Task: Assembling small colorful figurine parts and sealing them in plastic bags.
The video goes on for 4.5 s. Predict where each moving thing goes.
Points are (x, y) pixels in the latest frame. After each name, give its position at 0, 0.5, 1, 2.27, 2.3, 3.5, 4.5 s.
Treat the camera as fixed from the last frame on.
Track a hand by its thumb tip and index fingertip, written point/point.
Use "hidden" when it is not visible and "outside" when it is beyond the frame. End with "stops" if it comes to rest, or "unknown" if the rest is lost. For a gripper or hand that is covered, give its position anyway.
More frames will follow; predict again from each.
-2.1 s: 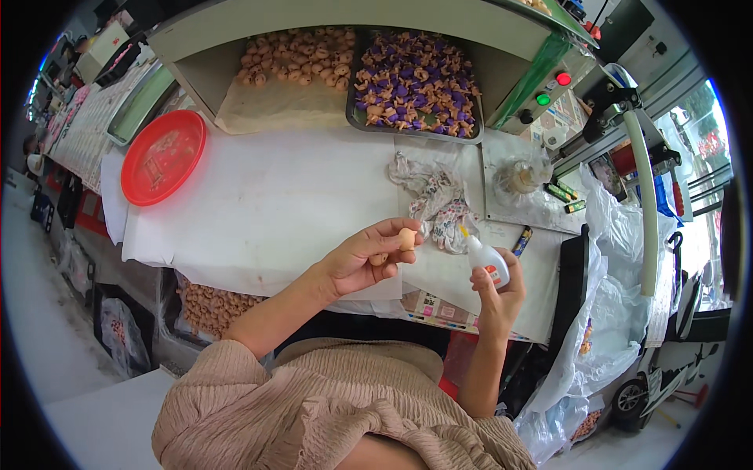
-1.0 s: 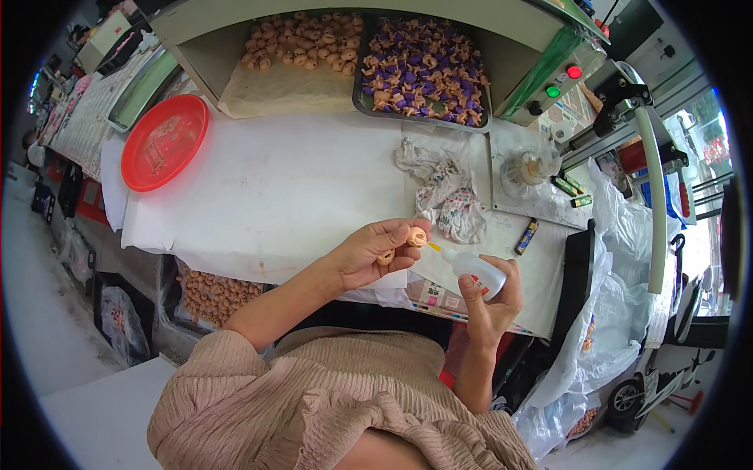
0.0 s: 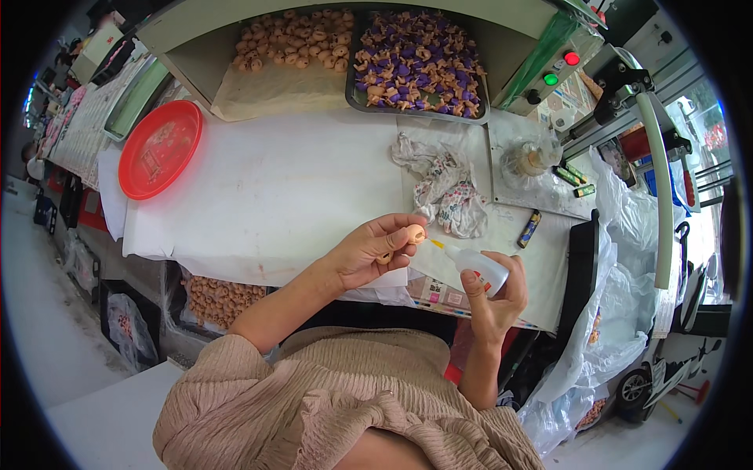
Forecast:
white glue bottle with yellow nozzle: (479, 269) (478, 270) (491, 253) hidden hidden hidden hidden
peach figurine head: (415, 234) (416, 233) (411, 231) (355, 212) (354, 213) (399, 226) (404, 226)
peach figurine head: (384, 257) (384, 258) (381, 253) (323, 241) (324, 241) (365, 256) (373, 257)
left hand: (404, 230)/(421, 221) (405, 230)/(422, 219) (400, 219)/(420, 218) (339, 207)/(370, 195) (339, 208)/(370, 196) (392, 228)/(406, 213) (397, 222)/(407, 218)
right hand: (463, 270)/(483, 259) (463, 269)/(482, 260) (474, 250)/(493, 242) (397, 87)/(399, 80) (396, 89)/(398, 82) (420, 230)/(425, 217) (424, 224)/(431, 214)

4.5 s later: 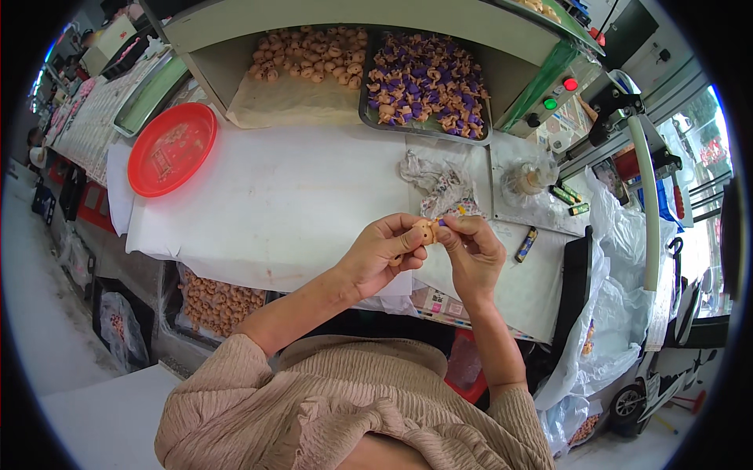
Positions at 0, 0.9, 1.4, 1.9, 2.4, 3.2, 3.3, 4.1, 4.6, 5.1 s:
white glue bottle with yellow nozzle: hidden (494, 243) (494, 243) (494, 243) (494, 243) (494, 243) (494, 243) (494, 243) (498, 241) (482, 259)
long white press lever: (651, 200) (651, 200) (650, 73) (649, 200) stops
peach figurine head: (424, 233) (437, 235) (439, 235) (428, 217) (510, 190) (539, 191) (540, 189) (530, 179) stops
peach figurine head: (395, 260) (411, 261) (430, 261) (425, 243) hidden hidden hidden (508, 198) (445, 212) (433, 222)
purple and peach figurine body: (441, 227) (461, 231) (474, 225) (465, 202) (540, 180) (563, 189) (565, 188) hidden hidden hidden
assembled purple and peach figurine: (531, 180) (531, 180) (531, 180) (542, 185) (596, 334) hidden hidden hidden hidden hidden
left hand: (418, 229)/(426, 226) (435, 229)/(443, 229) (458, 235)/(468, 227) (450, 213)/(461, 204) (539, 189)/(538, 189) (558, 198)/(561, 182) (560, 197)/(563, 182) (512, 195)/(522, 180) (438, 210)/(451, 200) (427, 223)/(439, 212)
right hand: (440, 231)/(447, 222) (492, 229)/(497, 211) (685, 95)/(682, 89) (560, 195)/(570, 186) (612, 333)/(613, 335) (655, 202)/(662, 194) (678, 153)/(687, 146) (562, 240)/(576, 223) (494, 242)/(512, 231) (469, 254)/(489, 246)

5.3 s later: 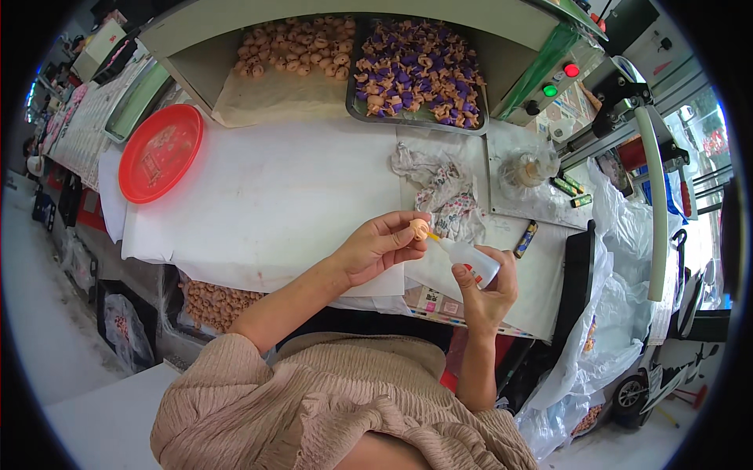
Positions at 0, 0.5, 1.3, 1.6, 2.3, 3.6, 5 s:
white glue bottle with yellow nozzle: (473, 263) (476, 267) (476, 270) (490, 263) hidden (486, 240) (486, 240)
peach figurine head: (419, 229) (421, 230) (424, 232) (418, 228) (339, 200) (366, 227) (387, 257)
purple and peach figurine body: hidden hidden hidden hidden hidden (411, 225) (407, 248)
left hand: (411, 229)/(427, 218) (415, 233)/(428, 219) (417, 237)/(430, 219) (412, 233)/(425, 216) (325, 199)/(349, 188) (351, 225)/(376, 213) (375, 254)/(391, 247)
right hand: (452, 265)/(477, 253) (460, 269)/(484, 259) (464, 270)/(484, 262) (476, 262)/(499, 253) (423, 138)/(417, 121) (404, 231)/(398, 217) (409, 254)/(408, 241)

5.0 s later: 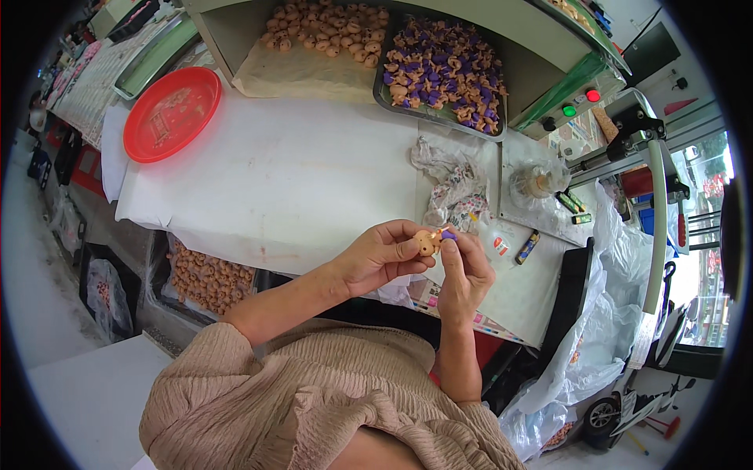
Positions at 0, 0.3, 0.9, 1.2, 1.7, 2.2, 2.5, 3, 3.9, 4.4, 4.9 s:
long white press lever: (660, 223) (660, 223) (660, 223) (697, 172) (646, 74) stops
peach figurine head: (537, 182) (537, 182) (537, 182) (537, 182) (537, 182) (537, 182) (537, 182) (550, 191) (585, 351) hidden hidden
peach figurine head: (425, 243) (423, 241) (414, 210) (415, 210) (397, 215) (401, 217) (412, 235) (461, 269) (557, 196) (577, 207) (579, 204)
purple and peach figurine body: hidden hidden hidden hidden (557, 181) (557, 181) (557, 181) (574, 193) (602, 343) hidden hidden
purple and peach figurine body: (446, 236) (442, 237) (433, 212) (432, 217) (417, 212) (415, 212) (426, 229) (461, 255) (554, 185) (579, 200) (579, 197)
left hand: (416, 239)/(428, 234) (417, 240)/(428, 235) (416, 227)/(419, 198) (425, 231)/(423, 202) (415, 228)/(405, 205) (418, 226)/(422, 209) (426, 241)/(436, 229) (463, 269)/(474, 246) (561, 202)/(554, 197) (577, 208)/(575, 197) (578, 209)/(574, 194)
right hand: (448, 242)/(447, 230) (442, 241)/(439, 231) (601, 203)/(608, 190) (693, 160)/(694, 144) (686, 118)/(692, 114) (541, 244)/(543, 236) (536, 255)/(538, 246) (564, 205)/(577, 195) (603, 352)/(607, 351) (625, 293)/(627, 286) (691, 133)/(700, 127)

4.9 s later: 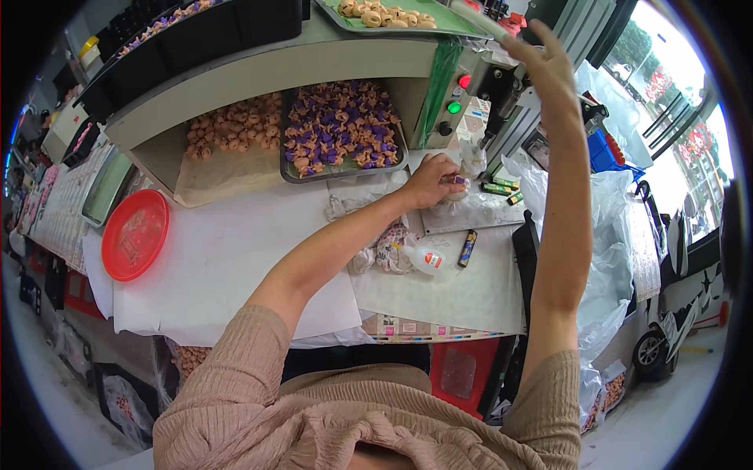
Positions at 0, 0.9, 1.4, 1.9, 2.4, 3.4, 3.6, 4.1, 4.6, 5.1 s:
long white press lever: (474, 16) (563, 13) (587, 28) (600, 47) (560, 154) stops
handful of peach figurine heads: hidden hidden hidden hidden hidden hidden (225, 140) (223, 147) (219, 177) (269, 248)
left hand: (460, 191)/(452, 180) (454, 179)/(449, 172) (445, 184)/(439, 175) (445, 186)/(440, 177) (337, 179)/(341, 161) (234, 142)/(228, 132) (232, 144)/(229, 140) (228, 149)/(226, 143) (213, 161)/(223, 160) (267, 223)/(279, 223)
right hand: (509, 44)/(529, 28) (545, 3)/(536, 6) (548, 21)/(545, 21) (554, 37)/(551, 35) (516, 122)/(533, 120) (418, 271)/(415, 263) (423, 279)/(420, 270) (425, 285)/(423, 276) (423, 286)/(421, 277) (410, 268)/(413, 253)

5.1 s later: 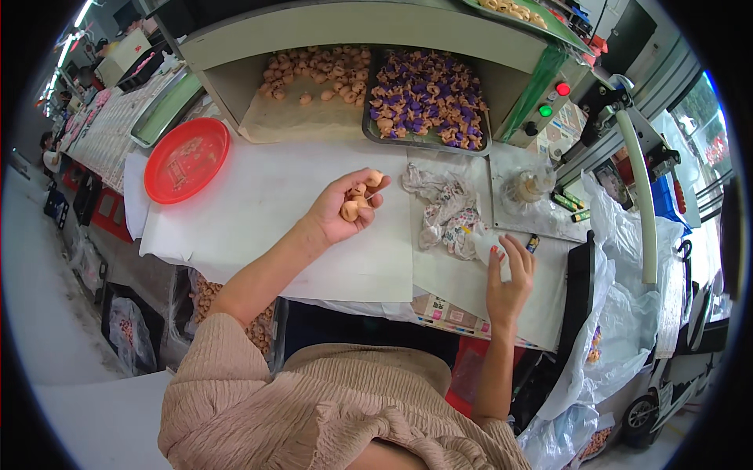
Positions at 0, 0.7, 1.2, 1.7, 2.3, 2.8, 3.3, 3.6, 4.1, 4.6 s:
white glue bottle with yellow nozzle: (489, 250) (491, 251) (472, 271) (465, 277) (469, 285) (466, 285) (473, 286) (473, 285) (478, 252) hidden
handful of peach figurine heads: (359, 197) (366, 242) (388, 248) (387, 251) (388, 250) (392, 250) (394, 251) (395, 251) (375, 244) (343, 234)
left hand: (364, 171)/(377, 175) (381, 224)/(390, 225) (395, 230)/(409, 230) (393, 234)/(407, 234) (395, 242)/(404, 235) (400, 247)/(408, 235) (402, 249)/(410, 235) (401, 247)/(409, 236) (379, 229)/(393, 227) (346, 222)/(360, 215)
right hand: (499, 254)/(506, 240) (473, 253)/(491, 232) (442, 267)/(468, 254) (426, 277)/(453, 261) (432, 281)/(457, 267) (432, 282)/(455, 266) (440, 283)/(465, 267) (442, 282)/(466, 267) (458, 248)/(477, 246) (409, 162)/(410, 153)

